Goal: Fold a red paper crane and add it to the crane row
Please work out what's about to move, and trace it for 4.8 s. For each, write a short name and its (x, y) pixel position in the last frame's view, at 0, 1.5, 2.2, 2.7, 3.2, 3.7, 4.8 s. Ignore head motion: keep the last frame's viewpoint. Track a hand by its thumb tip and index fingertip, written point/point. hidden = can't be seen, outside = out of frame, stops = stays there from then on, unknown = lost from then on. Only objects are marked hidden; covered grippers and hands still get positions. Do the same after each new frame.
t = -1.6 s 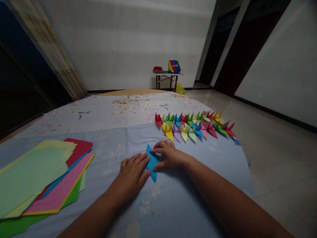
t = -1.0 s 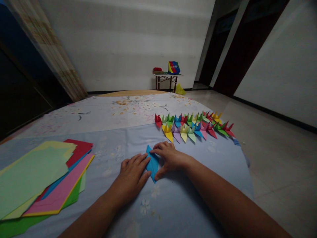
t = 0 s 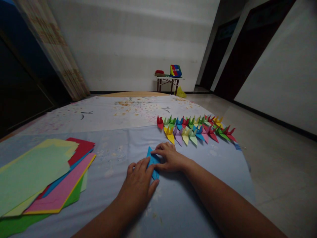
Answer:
left hand: (156, 179)/(157, 168) (157, 180)/(156, 169) (157, 180)/(156, 167) (158, 180)/(157, 166) (158, 180)/(158, 166) (146, 167)/(152, 161) (146, 168)/(151, 162)
right hand: (154, 169)/(151, 153) (153, 157)/(147, 153) (154, 154)/(151, 150) (153, 155)/(148, 149) (154, 151)/(150, 145) (156, 169)/(151, 162) (167, 179)/(157, 181)

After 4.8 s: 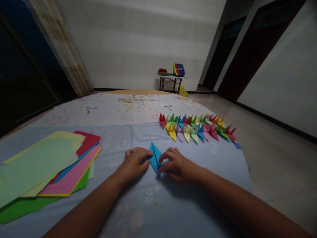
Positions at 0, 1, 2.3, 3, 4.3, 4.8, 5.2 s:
left hand: (148, 162)/(153, 156) (157, 169)/(156, 159) (159, 173)/(158, 160) (160, 173)/(159, 160) (168, 184)/(160, 164) (155, 165)/(155, 162) (146, 158)/(146, 157)
right hand: (168, 172)/(158, 173) (154, 155)/(149, 152) (156, 154)/(152, 147) unknown

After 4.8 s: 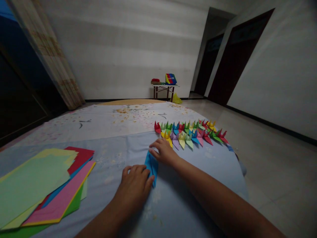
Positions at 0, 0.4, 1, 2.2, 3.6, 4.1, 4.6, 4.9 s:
blue folded origami paper: (152, 167) (151, 169) (152, 159) (150, 159) (149, 164) (146, 165) stops
left hand: (152, 176)/(152, 173) (143, 169)/(143, 169) (147, 163)/(145, 161) (144, 162)/(145, 161) (145, 164)/(142, 155) (146, 165)/(145, 159) (146, 166)/(147, 164) (147, 165)/(147, 164)
right hand: (149, 152)/(149, 148) (151, 167)/(153, 159) (153, 157)/(156, 153) (154, 161)/(156, 156) (152, 158)/(151, 145) (148, 161)/(149, 162) stops

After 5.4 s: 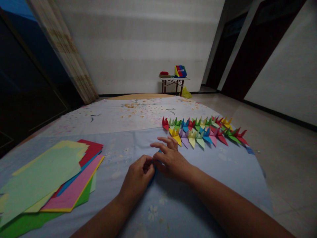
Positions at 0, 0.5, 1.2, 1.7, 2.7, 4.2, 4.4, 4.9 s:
blue folded origami paper: (154, 169) (157, 166) (157, 165) (157, 164) (158, 165) (156, 163) (156, 163) (156, 166)
left hand: (154, 166)/(155, 164) (154, 162)/(154, 161) (151, 156)/(154, 159) (152, 158)/(152, 162) (152, 163)/(153, 160) (152, 168)/(157, 159) (151, 167)/(156, 160) (155, 178)/(157, 174)
right hand: (156, 162)/(155, 162) (157, 157)/(155, 150) (159, 148)/(160, 142) (160, 145)/(159, 141) (160, 157)/(158, 150) (161, 170)/(158, 165) (160, 170)/(158, 167) (159, 176)/(158, 174)

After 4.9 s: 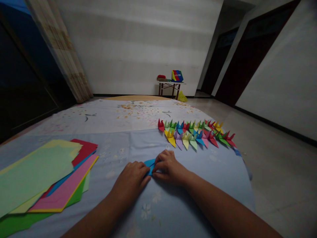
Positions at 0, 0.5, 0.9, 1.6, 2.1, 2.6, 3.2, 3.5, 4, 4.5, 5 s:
left hand: (150, 178)/(151, 175) (152, 173)/(155, 172) (150, 173)/(152, 171) (151, 172)/(151, 173) (150, 173)/(151, 173) (150, 170)/(149, 172) (150, 168)/(149, 171) stops
right hand: (153, 176)/(153, 174) (154, 173)/(154, 170) (155, 170)/(154, 167) (156, 168)/(157, 168) (155, 173)/(155, 171) (154, 168)/(156, 168) (154, 168)/(156, 170) (154, 168)/(156, 170) (154, 168)/(156, 168) stops

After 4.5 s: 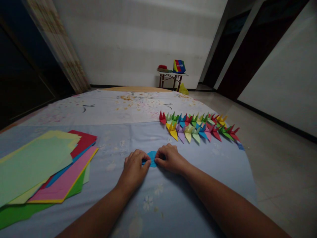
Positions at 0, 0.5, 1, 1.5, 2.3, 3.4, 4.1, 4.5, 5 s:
right hand: (156, 160)/(157, 160) (156, 160)/(156, 159) (162, 158)/(161, 157) (153, 159)/(157, 157) (159, 160)/(158, 152) (166, 163)/(153, 156) (158, 163)/(157, 160) (158, 164)/(157, 161) (157, 158)/(159, 161)

